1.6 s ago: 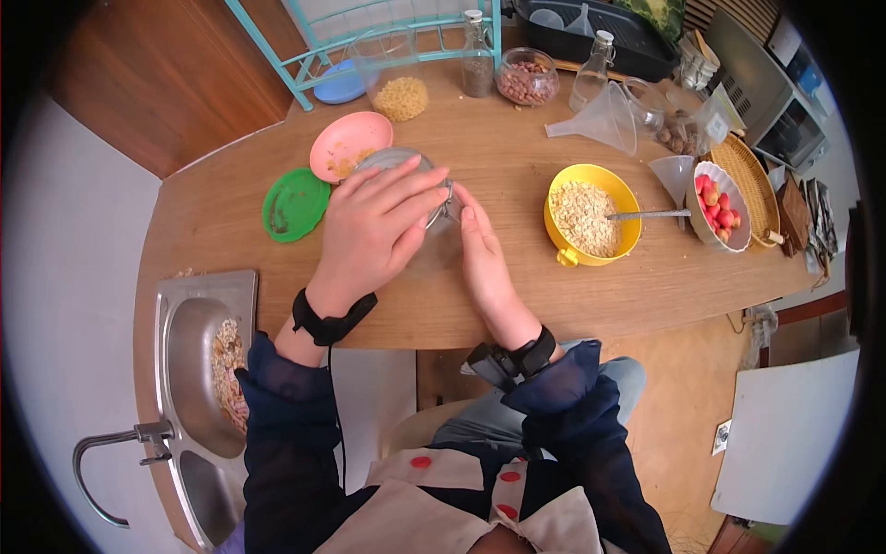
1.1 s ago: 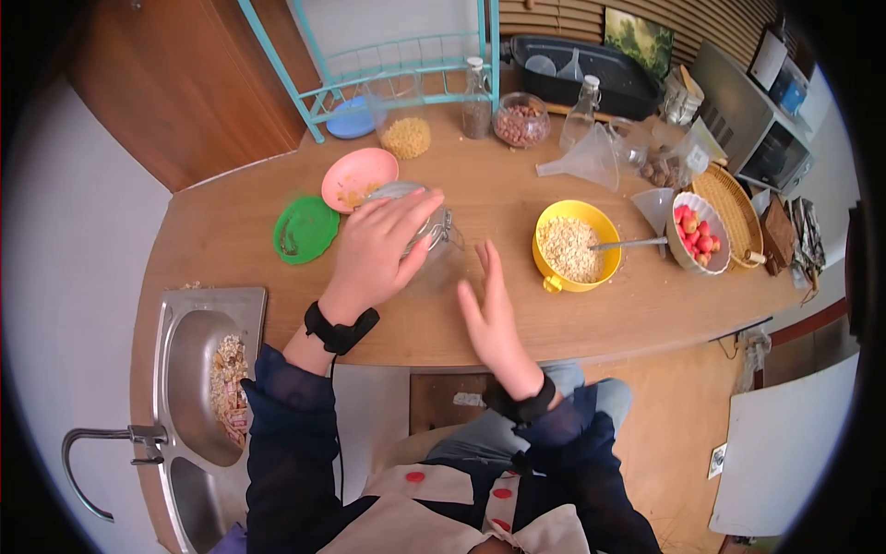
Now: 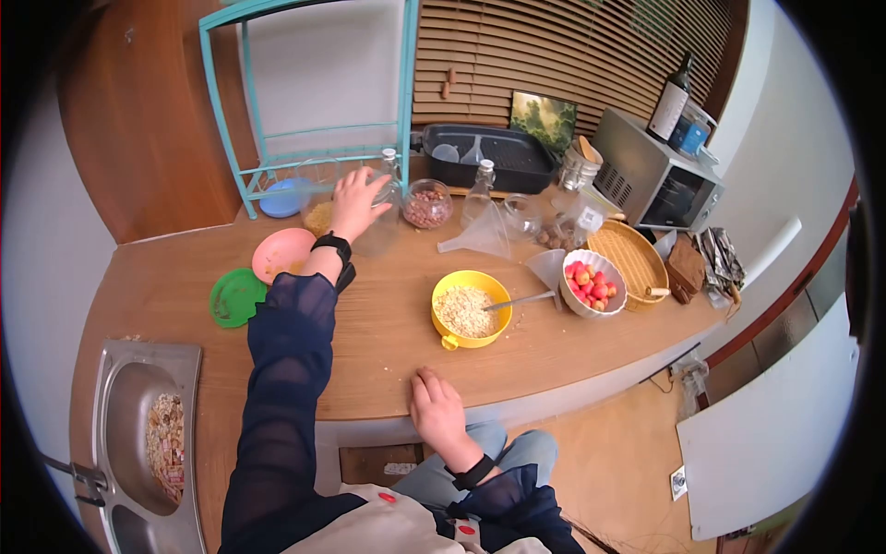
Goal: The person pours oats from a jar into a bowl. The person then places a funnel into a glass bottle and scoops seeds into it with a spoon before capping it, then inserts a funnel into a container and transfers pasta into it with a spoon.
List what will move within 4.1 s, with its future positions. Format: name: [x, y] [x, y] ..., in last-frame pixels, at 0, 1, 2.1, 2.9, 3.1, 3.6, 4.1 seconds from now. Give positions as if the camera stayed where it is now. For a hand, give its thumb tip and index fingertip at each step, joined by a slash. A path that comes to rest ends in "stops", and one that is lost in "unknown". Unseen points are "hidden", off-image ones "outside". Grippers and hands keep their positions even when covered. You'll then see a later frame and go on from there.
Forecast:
yellow bowl of oats with spoon: [471, 309] [467, 308] [249, 345] [228, 349] stops
pink bowl: [284, 255] [284, 255] [284, 255] [284, 255] [284, 255] [294, 266] [365, 299]
left hand: [388, 206]/[389, 179] [438, 297]/[439, 290] [222, 346]/[230, 340] [340, 321]/[334, 300] [320, 285]/[312, 271] [315, 288]/[315, 285] [371, 335]/[370, 332]
right hand: [415, 397]/[420, 378] [413, 400]/[416, 382] [415, 395]/[416, 381] [417, 395]/[419, 381] [417, 392]/[422, 383] [428, 384]/[437, 382] [432, 383]/[439, 385]

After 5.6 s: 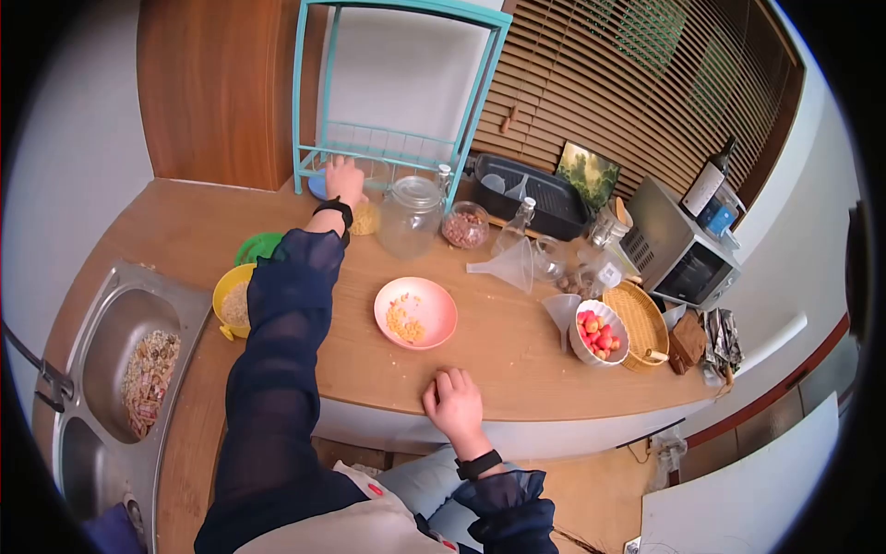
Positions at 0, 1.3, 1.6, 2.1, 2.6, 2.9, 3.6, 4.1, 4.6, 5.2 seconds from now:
clear plastic pasta container: [363, 201] [409, 250] [484, 323] [482, 337] [479, 320] [478, 320] [471, 293] [455, 282] [458, 280] [332, 191]
left hand: [361, 201]/[355, 181] [427, 212]/[393, 201] [486, 288]/[459, 287] [454, 291]/[446, 306] [440, 287]/[438, 306] [442, 288]/[441, 305] [421, 283]/[416, 310] [407, 272]/[407, 309] [412, 254]/[408, 271] [332, 182]/[314, 180]
right hand: [435, 386]/[440, 383] [446, 363]/[475, 336] [498, 355]/[505, 339] [510, 341]/[531, 336] [506, 315]/[539, 306] [511, 312]/[540, 302] [473, 298]/[526, 268] [453, 290]/[512, 257] [473, 312]/[521, 289] [445, 377]/[457, 365]

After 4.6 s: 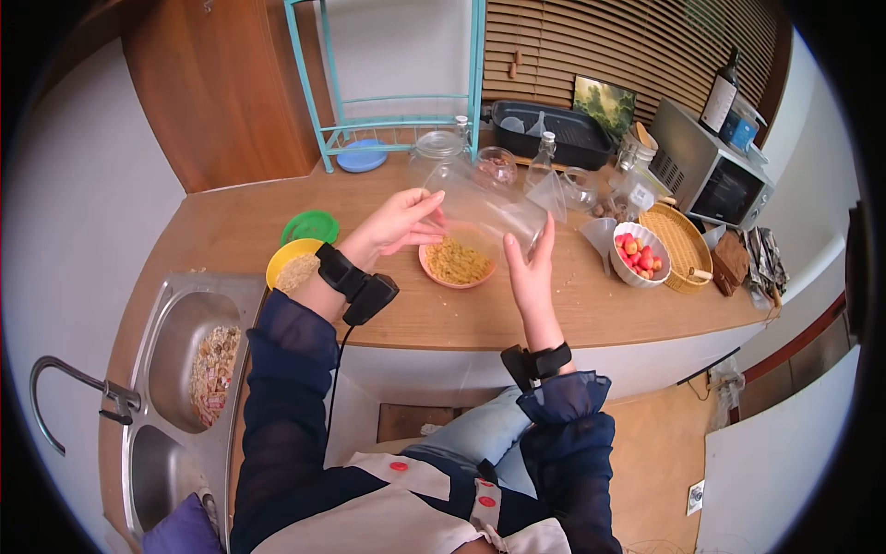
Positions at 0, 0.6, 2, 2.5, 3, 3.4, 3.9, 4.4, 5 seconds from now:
large glass jar with clip lid: [438, 158] [438, 158] [438, 158] [438, 158] [440, 171] [416, 170] [404, 165] [400, 159] [400, 159]
clear plastic pasta container: [485, 206] [353, 160] [362, 164] [367, 163] [358, 160] stops
swing-top glass seed bottle: [461, 136] [461, 136] [461, 136] [461, 136] [461, 136] [461, 136] [461, 136] [461, 136] [470, 155]
left hand: [440, 192]/[440, 211] [357, 150]/[340, 152] [364, 160]/[363, 139] [368, 163]/[365, 128] [453, 172]/[463, 146] [426, 169]/[435, 144] [412, 163]/[420, 139] [473, 133]/[466, 102] [468, 136]/[463, 124]
right hand: [506, 237]/[549, 211] [493, 310]/[503, 297] [491, 311]/[497, 304] stops

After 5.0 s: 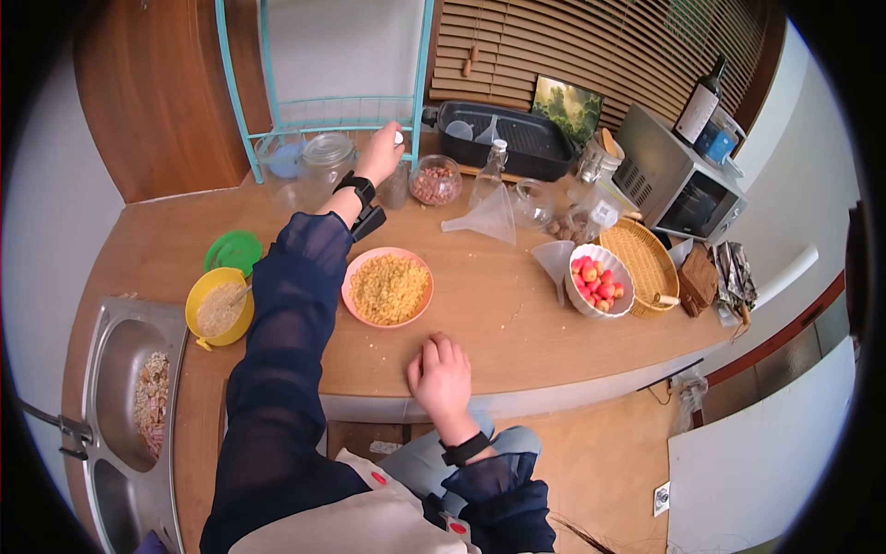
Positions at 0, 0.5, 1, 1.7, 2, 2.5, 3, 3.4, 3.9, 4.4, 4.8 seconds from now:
pink bowl: [388, 288] [388, 288] [388, 288] [375, 274] [338, 257] [297, 236] stops
swing-top glass seed bottle: [393, 177] [394, 183] [387, 164] [224, 412] [219, 353] [207, 315] [279, 290] [356, 326] [410, 338] [407, 336] [417, 329]
green plastic dish: [233, 253] [233, 253] [233, 253] [233, 253] [233, 253] [233, 253] [233, 253] [233, 253] [233, 253] [233, 253] [192, 218]
left hand: [404, 145]/[400, 131] [410, 159]/[398, 141] [403, 137]/[386, 133] [289, 363]/[274, 340] [290, 349]/[278, 322] [308, 314]/[300, 296] [347, 289]/[336, 269] [329, 323]/[328, 265] [213, 262]/[202, 274] [210, 259]/[209, 263] [166, 227]/[170, 232]
right hand: [422, 357]/[430, 348] [422, 357]/[431, 349] [422, 356]/[429, 349] [392, 314]/[398, 301] [352, 301]/[359, 289] [315, 262]/[320, 255] [357, 323]/[354, 280] [384, 329]/[416, 293] [417, 330]/[455, 308] [412, 333]/[446, 310] [408, 334]/[445, 309]

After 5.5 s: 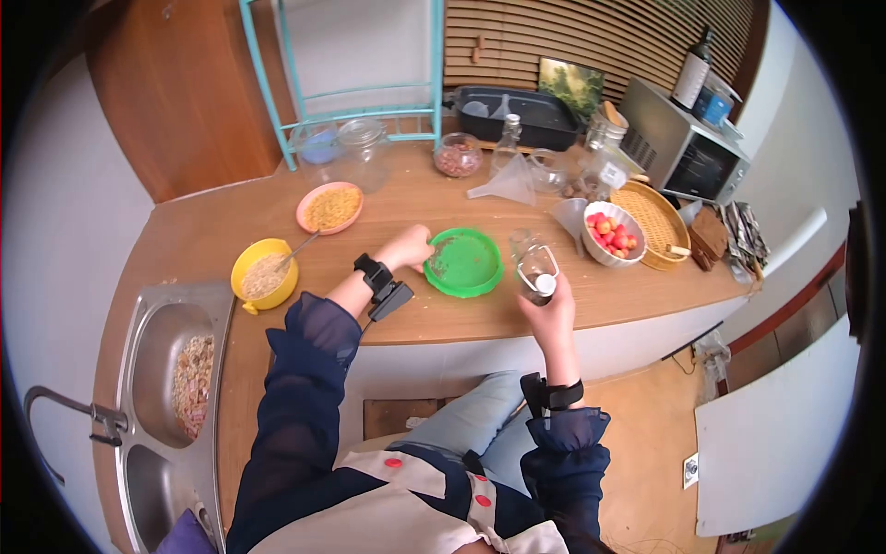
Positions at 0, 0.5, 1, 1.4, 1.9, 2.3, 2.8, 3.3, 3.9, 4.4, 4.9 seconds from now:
swing-top glass seed bottle: [534, 270] [522, 269] [525, 266] [519, 254] [510, 246] [504, 243] [491, 235] [486, 207] [492, 213] [539, 254] [522, 282]
left hand: [432, 249]/[429, 250] [489, 276]/[507, 236] [498, 271]/[518, 244] [498, 272]/[516, 240] [501, 273]/[510, 238] [505, 274]/[513, 236] [488, 257]/[501, 237] [478, 236]/[483, 215] [471, 247]/[476, 227] [488, 292]/[511, 241] [485, 277]/[477, 256]
right hand: [524, 295]/[544, 270] [538, 295]/[547, 267] [549, 277]/[548, 258] [541, 250]/[540, 246] [528, 242]/[529, 236] [516, 243]/[520, 224] [495, 242]/[500, 216] [497, 217]/[500, 173] [496, 226]/[539, 198] [551, 237]/[547, 238] [561, 271]/[542, 269]

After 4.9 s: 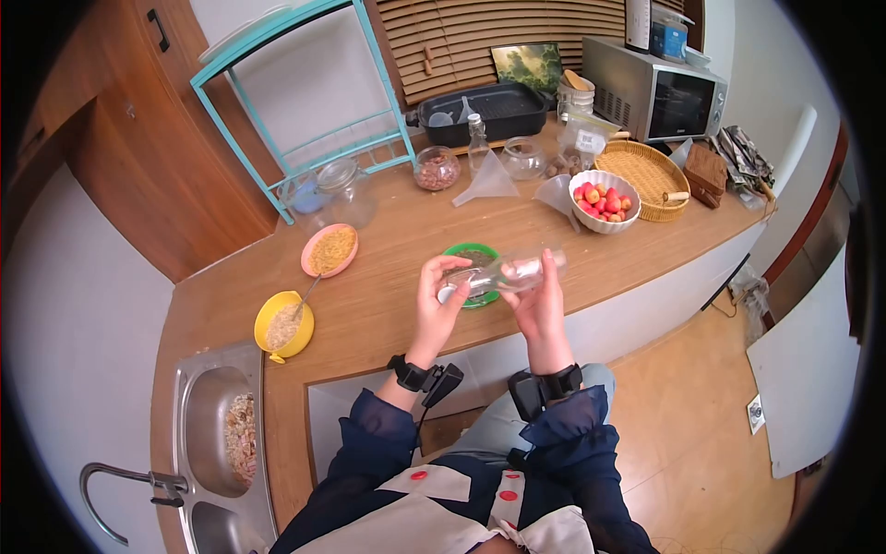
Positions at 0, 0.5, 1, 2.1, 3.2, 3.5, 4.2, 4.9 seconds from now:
swing-top glass seed bottle: [509, 276] [497, 290] [500, 291] [462, 314] [392, 172] [390, 166] stops
left hand: [468, 281]/[457, 262] [429, 283]/[458, 272] [433, 292]/[437, 286] [446, 323]/[419, 295] [399, 142]/[386, 136] [398, 140]/[385, 136] [430, 174]/[407, 152] [277, 281]/[264, 274]
right hand: [548, 254]/[530, 258] [540, 275]/[521, 284] [545, 278]/[526, 286] [521, 289]/[487, 296] [531, 292]/[534, 292] [531, 294]/[534, 292] [529, 291]/[534, 292] [482, 303]/[490, 285]

